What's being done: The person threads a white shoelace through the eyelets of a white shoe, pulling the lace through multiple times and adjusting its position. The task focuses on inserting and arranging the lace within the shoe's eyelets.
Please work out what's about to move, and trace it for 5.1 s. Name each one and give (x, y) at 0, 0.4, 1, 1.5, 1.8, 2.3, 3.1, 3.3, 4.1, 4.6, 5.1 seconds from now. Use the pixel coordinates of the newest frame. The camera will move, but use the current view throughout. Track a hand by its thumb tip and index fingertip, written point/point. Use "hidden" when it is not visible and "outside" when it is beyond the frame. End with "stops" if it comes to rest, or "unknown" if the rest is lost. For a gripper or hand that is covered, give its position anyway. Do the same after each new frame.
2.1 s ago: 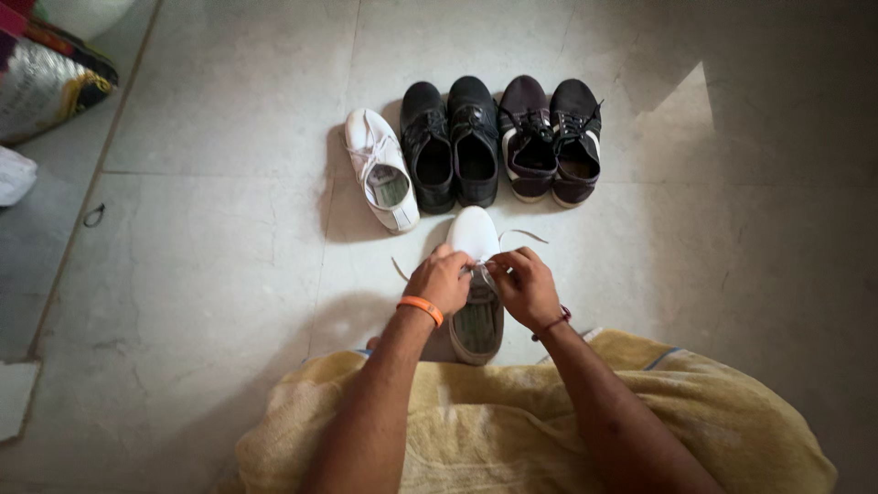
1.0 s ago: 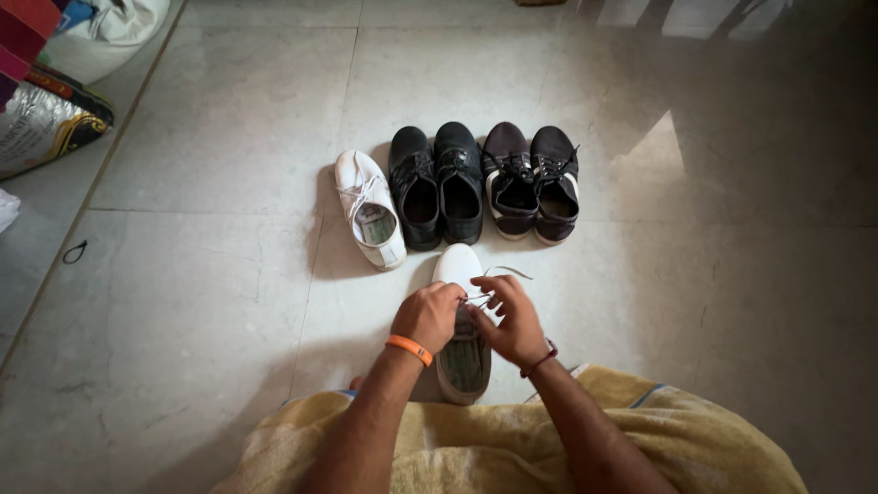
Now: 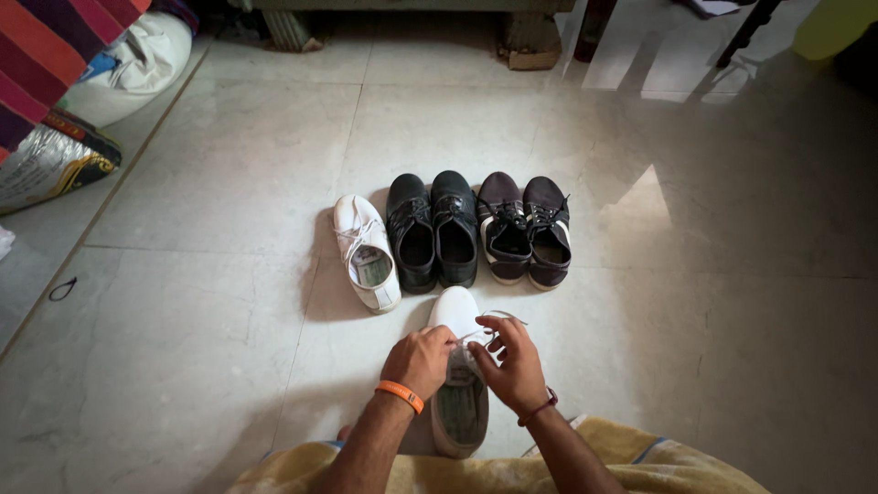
white shoelace: (466, 336) (459, 344) (477, 350) (452, 361) (457, 360) (460, 362) (458, 361) stops
left hand: (450, 344)/(450, 343) (451, 348)/(452, 345) (450, 374)/(449, 362) (437, 366)/(442, 366) (445, 373)/(450, 362) (453, 382)/(453, 364) (448, 362)/(448, 358) (446, 359)/(446, 354) (445, 371)/(442, 364) (443, 371)/(446, 361) (441, 365)/(438, 359)
right hand: (471, 347)/(477, 320) (467, 348)/(467, 337) (496, 332)/(495, 330) (460, 378)/(451, 343) (463, 375)/(459, 368) (477, 355)/(477, 352) (467, 370)/(468, 361) (466, 385)/(458, 372) (454, 385)/(454, 370) stops

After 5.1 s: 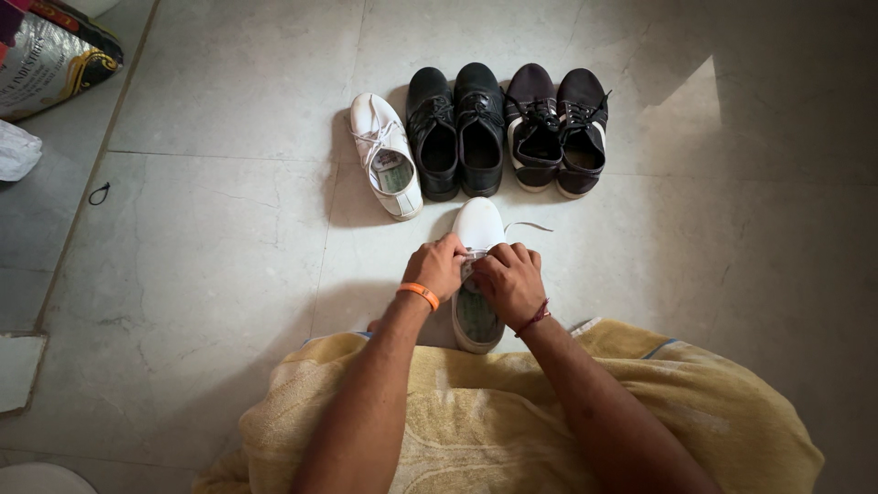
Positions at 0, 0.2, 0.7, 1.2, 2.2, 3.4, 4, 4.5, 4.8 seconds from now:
white shoelace: (475, 255) (476, 255) (475, 253) (478, 254) (505, 242) (484, 253) (448, 244) (492, 254) (493, 262)
left hand: (463, 258)/(460, 253) (466, 257)/(462, 251) (464, 262)/(461, 254) (466, 259)/(462, 255) (495, 249)/(495, 235) (462, 217)/(453, 221) (335, 178)/(292, 152) (481, 273)/(482, 261) (492, 273)/(487, 269)
right hand: (477, 277)/(478, 266) (476, 277)/(476, 266) (478, 277)/(476, 268) (478, 277)/(479, 268) (518, 242)/(509, 228) (504, 281)/(508, 252) (499, 281)/(508, 253) (493, 276)/(510, 264) (501, 272)/(508, 261)

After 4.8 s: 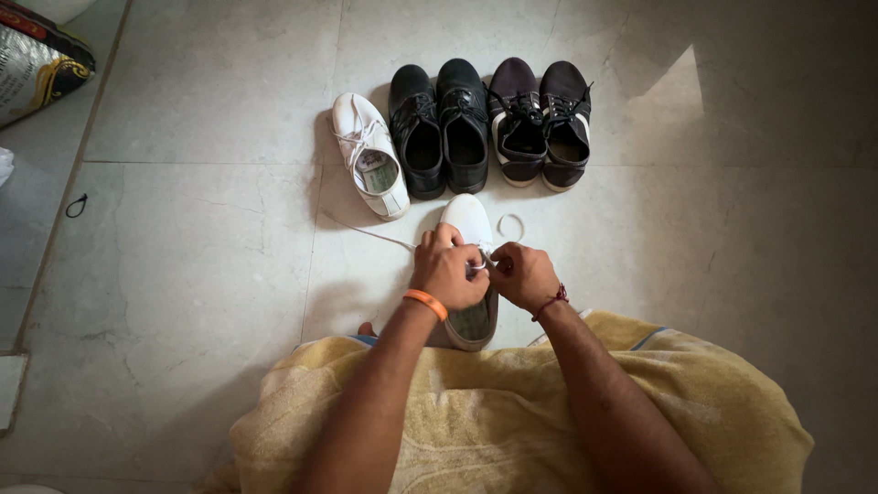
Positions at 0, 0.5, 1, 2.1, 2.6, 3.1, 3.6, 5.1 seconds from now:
white shoelace: (481, 261) (435, 250) (441, 248) (468, 243) (459, 254) (463, 241) (462, 242) (480, 161)
left hand: (481, 271)/(475, 267) (376, 222)/(392, 230) (480, 309)/(491, 301) (453, 274)/(447, 259) (456, 265)/(453, 259) (458, 266)/(451, 259) (460, 267)/(453, 258) (472, 268)/(456, 258)
right hand: (490, 270)/(496, 258) (491, 267)/(489, 248) (490, 268)/(494, 250) (478, 253)/(477, 227) (463, 239)/(460, 229) (477, 213)/(470, 191) (473, 223)/(469, 221) (492, 112)/(488, 111)

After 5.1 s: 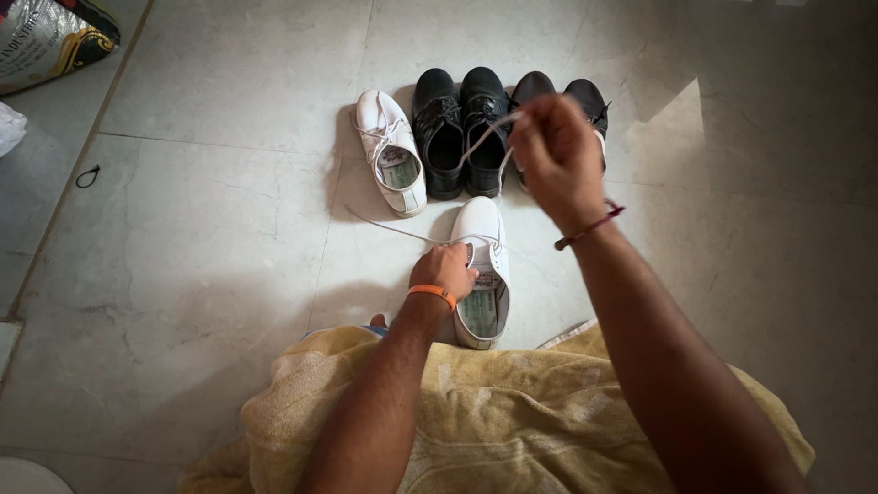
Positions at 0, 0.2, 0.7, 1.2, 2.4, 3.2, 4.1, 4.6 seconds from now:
white shoelace: (502, 167) (493, 118) (455, 231) (472, 243) (577, 190) (596, 168) (532, 241) (529, 246)
left hand: (476, 274)/(461, 262) (497, 251)/(462, 212) (474, 217)/(479, 214) (485, 243)/(488, 222) (485, 271)/(496, 227) (490, 269)/(502, 248) (497, 264)/(499, 260) (486, 267)/(496, 250)
right hand: (520, 121)/(516, 119) (510, 112)/(502, 110) (505, 226)/(516, 226) (504, 251)/(507, 251) (676, 105)/(665, 125) (790, 33)/(755, 42) (503, 271)/(508, 250) (511, 264)/(516, 264)

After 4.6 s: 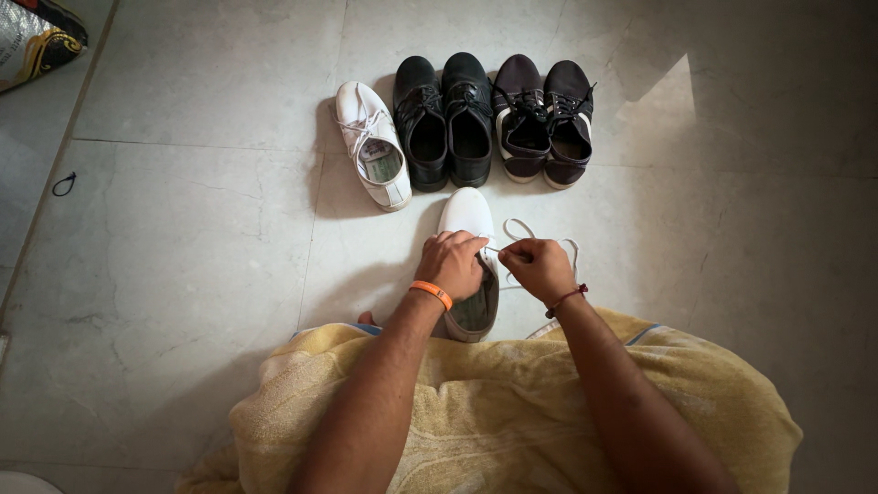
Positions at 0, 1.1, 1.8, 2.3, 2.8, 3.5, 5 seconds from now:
white shoelace: (519, 236) (507, 233) (539, 236) (539, 236) (540, 235) (533, 230) (468, 207)
left hand: (476, 260)/(486, 242) (479, 262)/(484, 246) (481, 255)/(476, 239) (483, 257)/(483, 244) (483, 246)/(479, 245) (477, 248)/(475, 241) (258, 168)/(265, 165)
right hand: (501, 255)/(507, 255) (507, 233)/(507, 228) (498, 248)/(495, 244) (502, 245)/(499, 245) (498, 247)/(499, 240) (506, 237)/(504, 237) (552, 228)/(552, 222)

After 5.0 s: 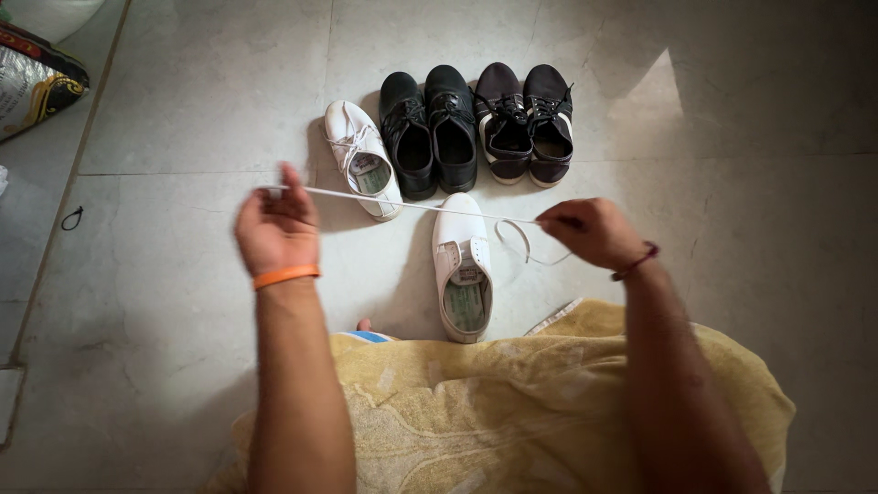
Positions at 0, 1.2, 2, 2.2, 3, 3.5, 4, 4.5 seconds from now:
white shoelace: (460, 213) (486, 248) (483, 201) (484, 206) (494, 252) (522, 239) (482, 290) (468, 274)
left hand: (256, 189)/(264, 186) (482, 228)/(488, 225) (353, 187)/(355, 185) (380, 191)/(384, 185) (480, 263)/(488, 261) (475, 268)/(479, 268) (459, 234)/(457, 231) (464, 227)/(471, 229)
right hand: (543, 227)/(544, 221) (498, 242)/(495, 252) (618, 191)/(613, 196) (599, 195)/(592, 196) (511, 220)/(501, 226) (592, 177)/(579, 178) (503, 227)/(493, 227) (478, 262)/(477, 252)

